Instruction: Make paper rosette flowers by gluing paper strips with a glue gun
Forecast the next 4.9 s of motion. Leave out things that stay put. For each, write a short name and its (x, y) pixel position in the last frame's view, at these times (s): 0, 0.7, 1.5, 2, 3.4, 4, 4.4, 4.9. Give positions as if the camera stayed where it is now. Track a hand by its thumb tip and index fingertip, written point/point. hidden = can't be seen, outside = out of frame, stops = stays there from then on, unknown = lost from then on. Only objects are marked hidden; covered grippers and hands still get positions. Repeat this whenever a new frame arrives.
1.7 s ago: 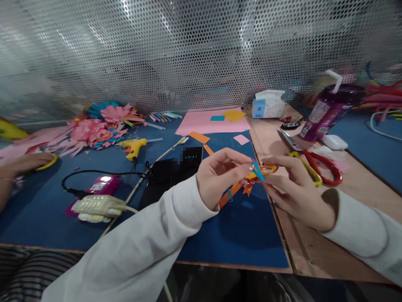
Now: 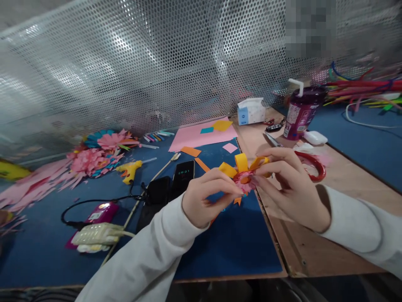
pink and yellow paper rosette flower: (244, 176) (245, 178) (245, 179) (246, 179) (244, 177) (244, 184) stops
left hand: (238, 196)/(246, 198) (238, 203)/(247, 203) (239, 206)/(246, 205) (238, 206)/(246, 204) (233, 193)/(237, 195) (237, 194)/(244, 193) stops
right hand: (258, 174)/(257, 175) (259, 182)/(257, 182) (261, 183)/(257, 185) (263, 182)/(257, 187) (260, 177)/(254, 182) (256, 189)/(250, 194) unknown

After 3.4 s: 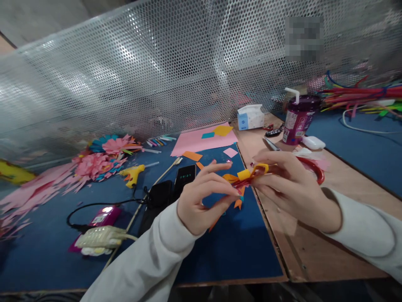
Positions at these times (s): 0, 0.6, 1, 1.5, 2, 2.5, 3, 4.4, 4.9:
pink and yellow paper rosette flower: (244, 180) (244, 187) stops
left hand: (234, 196)/(238, 197) (238, 197)/(244, 195) (237, 197)/(243, 195) (238, 198)/(244, 197) (238, 199)/(246, 198) (236, 196)/(243, 195) stops
right hand: (259, 181)/(254, 186) (256, 193)/(250, 197) unknown

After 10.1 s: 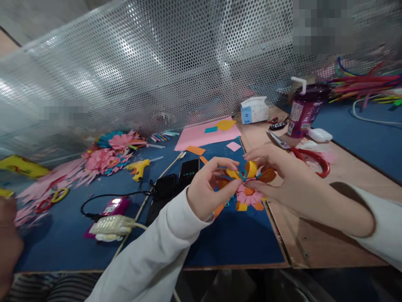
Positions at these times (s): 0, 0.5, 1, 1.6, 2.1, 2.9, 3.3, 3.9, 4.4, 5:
pink and yellow paper rosette flower: (248, 188) (247, 184) (247, 185) (245, 186) (247, 186) (241, 178) (242, 176) (242, 177) (243, 184) (249, 198)
left hand: (242, 184)/(236, 173) (244, 185)/(231, 158) (243, 185)/(234, 162) (242, 182)/(235, 164) (244, 183)/(238, 166) (232, 172)/(220, 156) (231, 176)/(229, 168) (233, 178)/(229, 170) (244, 196)/(243, 177) (250, 197)/(247, 191)
right hand: (248, 182)/(245, 164) (245, 179)/(241, 145) (242, 178)/(239, 151) (244, 178)/(239, 155) (245, 177)/(242, 159) (246, 173)/(243, 164) (248, 172)/(246, 163) (250, 173)/(245, 163) (254, 186)/(255, 174) (268, 196)/(259, 185)

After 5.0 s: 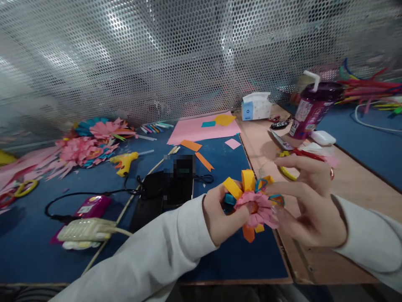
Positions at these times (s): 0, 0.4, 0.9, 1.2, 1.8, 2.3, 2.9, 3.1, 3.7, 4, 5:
pink and yellow paper rosette flower: (252, 205) (257, 218) (261, 227) stops
left hand: (253, 204)/(249, 196) (261, 219)/(260, 205) (262, 225)/(260, 211) (266, 227)/(268, 208) (266, 229)/(266, 210) (269, 230)/(269, 208) (266, 227)/(265, 208) (265, 227)/(266, 208) (265, 226)/(265, 207) (266, 226)/(262, 209) (266, 225)/(262, 211)
right hand: (275, 204)/(267, 193) (278, 209)/(266, 205) (285, 202)/(270, 215) (287, 204)/(272, 218) (289, 205)/(273, 216) (288, 208)/(273, 218) (288, 208)/(275, 218) (286, 207)/(274, 217) (285, 210)/(272, 217) (285, 208)/(274, 216) (282, 204)/(271, 205)

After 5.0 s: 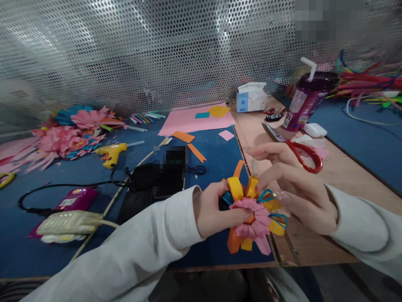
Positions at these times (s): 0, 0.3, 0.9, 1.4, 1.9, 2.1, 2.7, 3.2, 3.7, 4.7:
pink and yellow paper rosette flower: (250, 215) (248, 205) (243, 196) (243, 196) (243, 196) (243, 196) (242, 196) (242, 197) (243, 197) (241, 194)
left hand: (255, 213)/(252, 201) (257, 200)/(253, 194) (248, 193)/(245, 185) (246, 193)/(246, 186) (247, 193)/(243, 190) (246, 194)/(241, 190) (247, 194)/(242, 190) (247, 194)/(242, 192) (247, 194)/(241, 193) (245, 190)/(241, 188)
right hand: (271, 192)/(260, 194) (265, 173)/(260, 175) (253, 187)/(252, 185) (252, 188)/(251, 186) (253, 188)/(252, 188) (253, 187)/(252, 188) (252, 186)/(251, 188) (252, 187)/(250, 189) (251, 186)/(249, 188) (255, 188)/(254, 186)

